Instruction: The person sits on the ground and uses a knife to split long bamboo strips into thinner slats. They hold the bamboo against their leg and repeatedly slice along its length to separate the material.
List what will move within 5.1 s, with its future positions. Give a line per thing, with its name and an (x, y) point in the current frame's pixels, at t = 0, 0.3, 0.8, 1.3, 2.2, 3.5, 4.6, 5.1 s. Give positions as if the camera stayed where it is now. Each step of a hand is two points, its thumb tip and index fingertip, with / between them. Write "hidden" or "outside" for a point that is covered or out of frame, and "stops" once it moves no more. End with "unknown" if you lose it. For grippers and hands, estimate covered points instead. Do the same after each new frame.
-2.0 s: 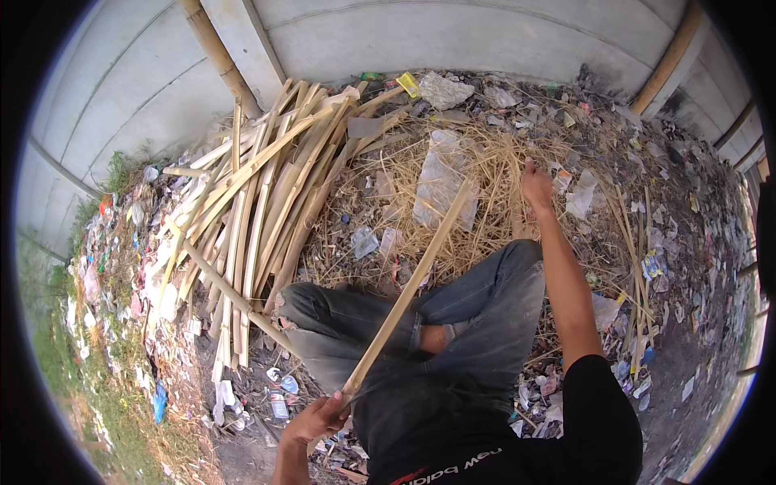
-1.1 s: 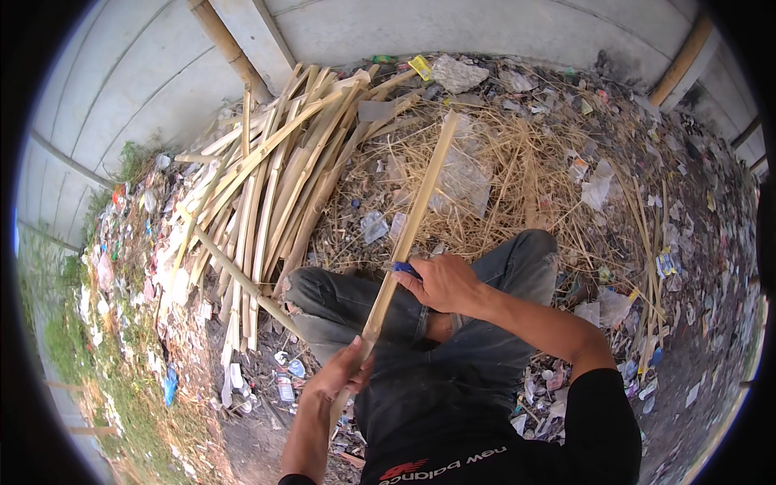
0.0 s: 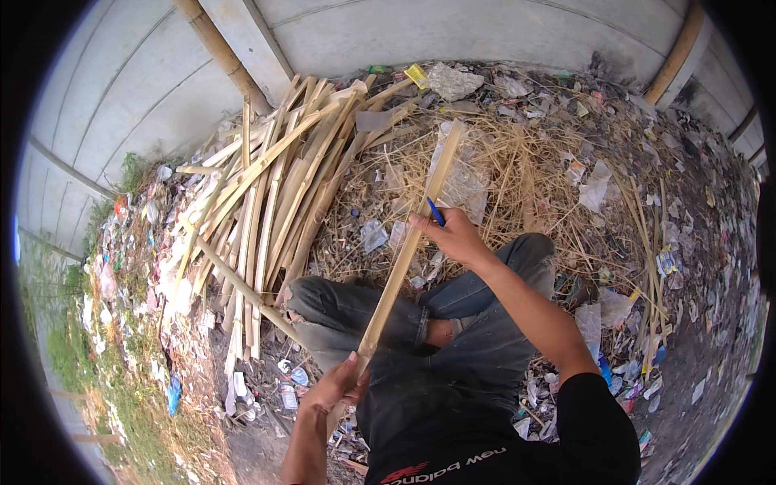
long flat bamboo strip: (396, 279) (395, 258) (391, 257) (394, 267) (479, 315) (488, 311) (504, 308) (503, 310)
blue utility knife: (435, 213) (402, 273) (397, 278) (470, 196) (549, 313) (551, 302) (540, 309) (541, 315)
left hand: (353, 350)/(359, 383) (362, 324)/(372, 356) (367, 316)/(375, 346) (366, 324)/(373, 350) (471, 316)/(459, 316) (460, 332)/(469, 307) (490, 323)/(495, 301) (470, 330)/(480, 305)
right hand: (411, 220)/(431, 239) (376, 295)/(401, 290) (394, 271)/(413, 269) (464, 200)/(466, 205) (545, 305)/(546, 316) (549, 294)/(546, 309) (535, 301)/(535, 316) (540, 299)/(536, 323)

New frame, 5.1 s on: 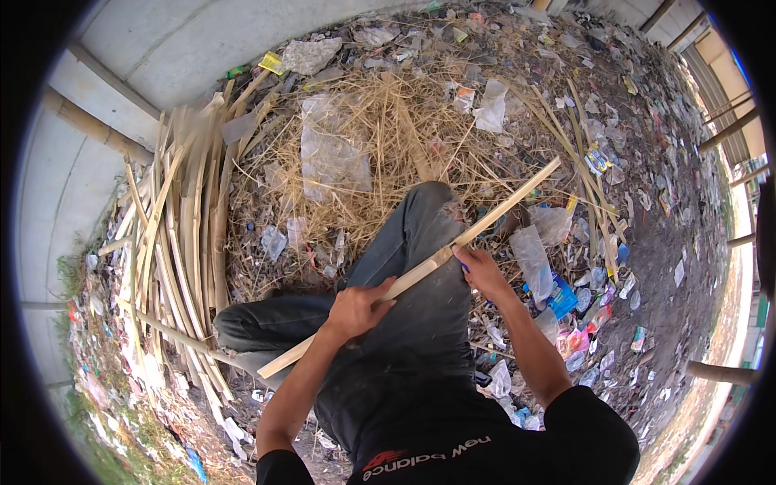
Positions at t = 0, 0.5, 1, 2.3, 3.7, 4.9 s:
long flat bamboo strip: (418, 273) (416, 272) (416, 271) (412, 273) (417, 266) (327, 289)
blue utility knife: (464, 263) (462, 253) (462, 251) (452, 238) (445, 265) (571, 183)
left hand: (391, 305)/(392, 277) (391, 303)/(392, 277) (391, 302)/(394, 275) (390, 296)/(398, 277) (413, 277)/(405, 270) (288, 370)/(284, 356)
right hand: (456, 247)/(462, 272) (452, 248)/(463, 267) (450, 245)/(460, 259) (447, 238)/(461, 247) (438, 264)/(453, 278) (558, 179)/(554, 196)

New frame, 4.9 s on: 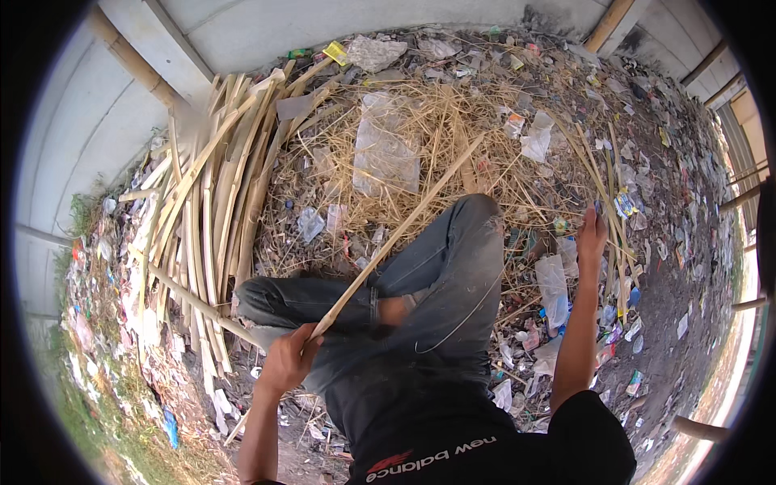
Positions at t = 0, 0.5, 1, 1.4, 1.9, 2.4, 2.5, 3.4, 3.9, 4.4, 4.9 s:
long flat bamboo strip: (361, 278) (364, 265) (400, 272) (431, 287) (450, 281) (463, 275) (464, 274) (461, 277) (444, 278) (419, 287) (412, 288)
blue utility knife: (597, 215) (443, 236) (595, 232) (499, 261) (485, 272) (487, 274) (489, 279) (490, 272) (595, 261) (535, 254) (575, 253)
left hand: (306, 353)/(306, 338) (354, 297)/(352, 281) (383, 293)/(380, 298) (423, 294)/(407, 309) (452, 281)/(434, 299) (466, 276)/(449, 294) (467, 276)/(451, 290) (462, 284)/(448, 282) (438, 286)/(430, 291) (399, 303)/(396, 291) (382, 309)/(378, 298)
right hand: (586, 209)/(579, 225) (428, 251)/(431, 236) (573, 230)/(585, 227) (494, 254)/(498, 265) (480, 264)/(487, 278) (478, 267)/(481, 283) (484, 265)/(482, 283) (470, 277)/(484, 288) (581, 254)/(580, 264) (533, 245)/(533, 257) (567, 249)/(571, 258)

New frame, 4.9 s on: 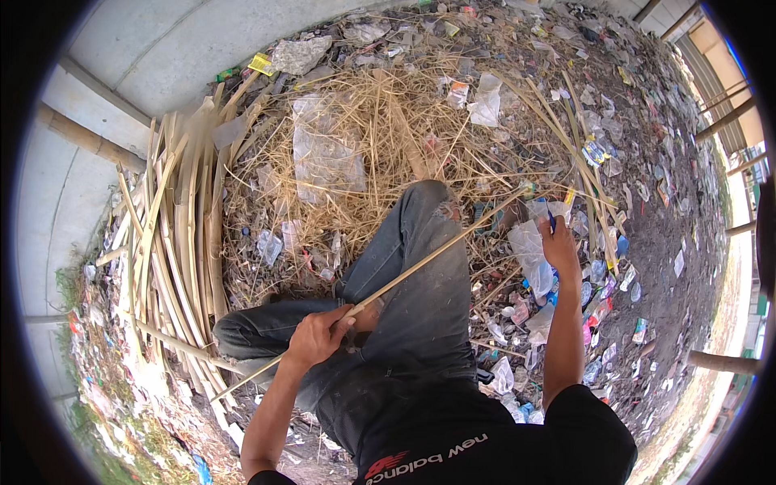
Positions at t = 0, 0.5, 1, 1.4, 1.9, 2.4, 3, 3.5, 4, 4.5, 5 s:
long flat bamboo strip: (380, 292) (378, 290) (382, 290) (414, 275) stops
blue utility knife: (552, 222) (509, 219) (462, 253) (459, 256) (459, 261) (466, 254) (464, 252) (468, 251) (469, 254) (467, 265) (513, 227)
left hand: (352, 320)/(348, 309) (345, 318)/(342, 305) (365, 310)/(363, 298) (416, 281)/(403, 285) (401, 298)/(396, 279) (387, 305)/(391, 286) (390, 300)/(396, 282) (391, 299)/(398, 281) (396, 298)/(401, 282) (401, 296)/(404, 279) (386, 299)/(398, 277)
right hand: (542, 219)/(549, 227) (504, 214)/(505, 225) (451, 246)/(458, 260) (447, 250)/(456, 264) (451, 249)/(462, 274) (455, 248)/(464, 262) (453, 245)/(468, 267) (455, 243)/(470, 270) (457, 247)/(469, 273) (456, 241)/(472, 276) (484, 238)/(506, 222)

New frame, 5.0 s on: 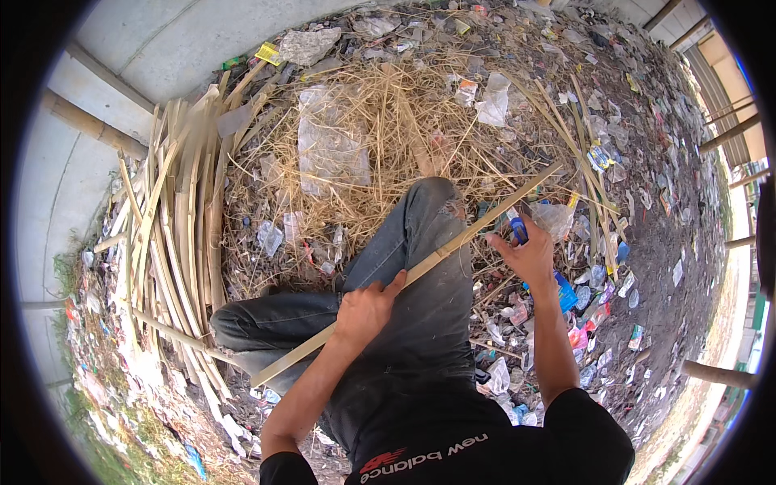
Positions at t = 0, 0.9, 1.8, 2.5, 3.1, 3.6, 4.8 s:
long flat bamboo strip: (416, 272) (419, 271) (419, 275) (412, 276) (355, 231) (406, 279) (392, 290)
blue utility knife: (518, 228) (453, 258) (454, 253) (484, 285) (585, 227) (460, 263) (482, 243)
left hand: (388, 295)/(401, 273) (382, 294)/(400, 271) (390, 297)/(404, 273) (399, 303)/(399, 276) (331, 276)/(339, 268) (388, 301)/(390, 299) (350, 329)/(344, 328)
right hand: (489, 238)/(511, 223) (463, 261)/(465, 251) (455, 269)/(471, 261) (469, 321)/(487, 318) (567, 219)/(573, 226) (453, 264)/(463, 271) (473, 241)/(482, 254)

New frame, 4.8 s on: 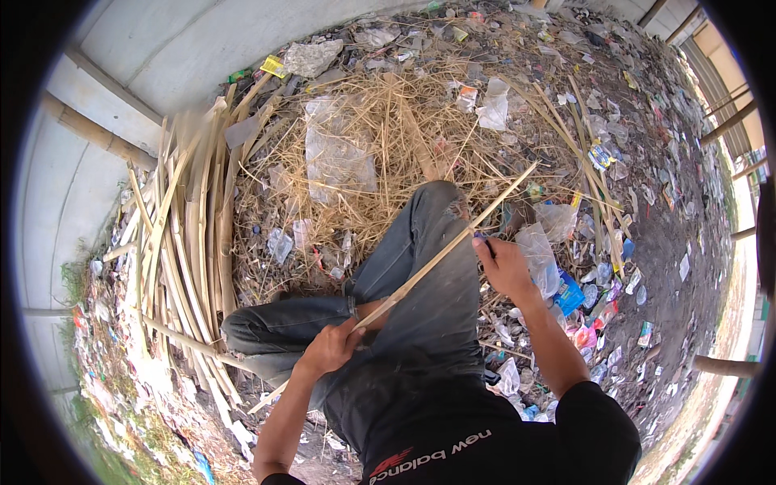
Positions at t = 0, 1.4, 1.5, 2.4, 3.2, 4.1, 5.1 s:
long flat bamboo strip: (401, 292) (409, 288) (407, 289) (397, 295) (374, 303) (413, 289) (425, 276)
blue utility knife: (487, 244) (467, 253) (497, 230) (460, 267) (519, 217) (466, 254) (478, 254)
left hand: (361, 330)/(355, 330) (374, 320)/(370, 314) (371, 321)/(366, 316) (351, 331)/(342, 328) (306, 351)/(298, 349) (387, 317)/(376, 316) (403, 298)/(391, 297)
right hand: (479, 241)/(488, 254) (462, 253)/(476, 264) (478, 238)/(489, 253) (462, 261)/(476, 269) (518, 212)/(519, 224) (458, 250)/(468, 265) (463, 250)/(478, 274)

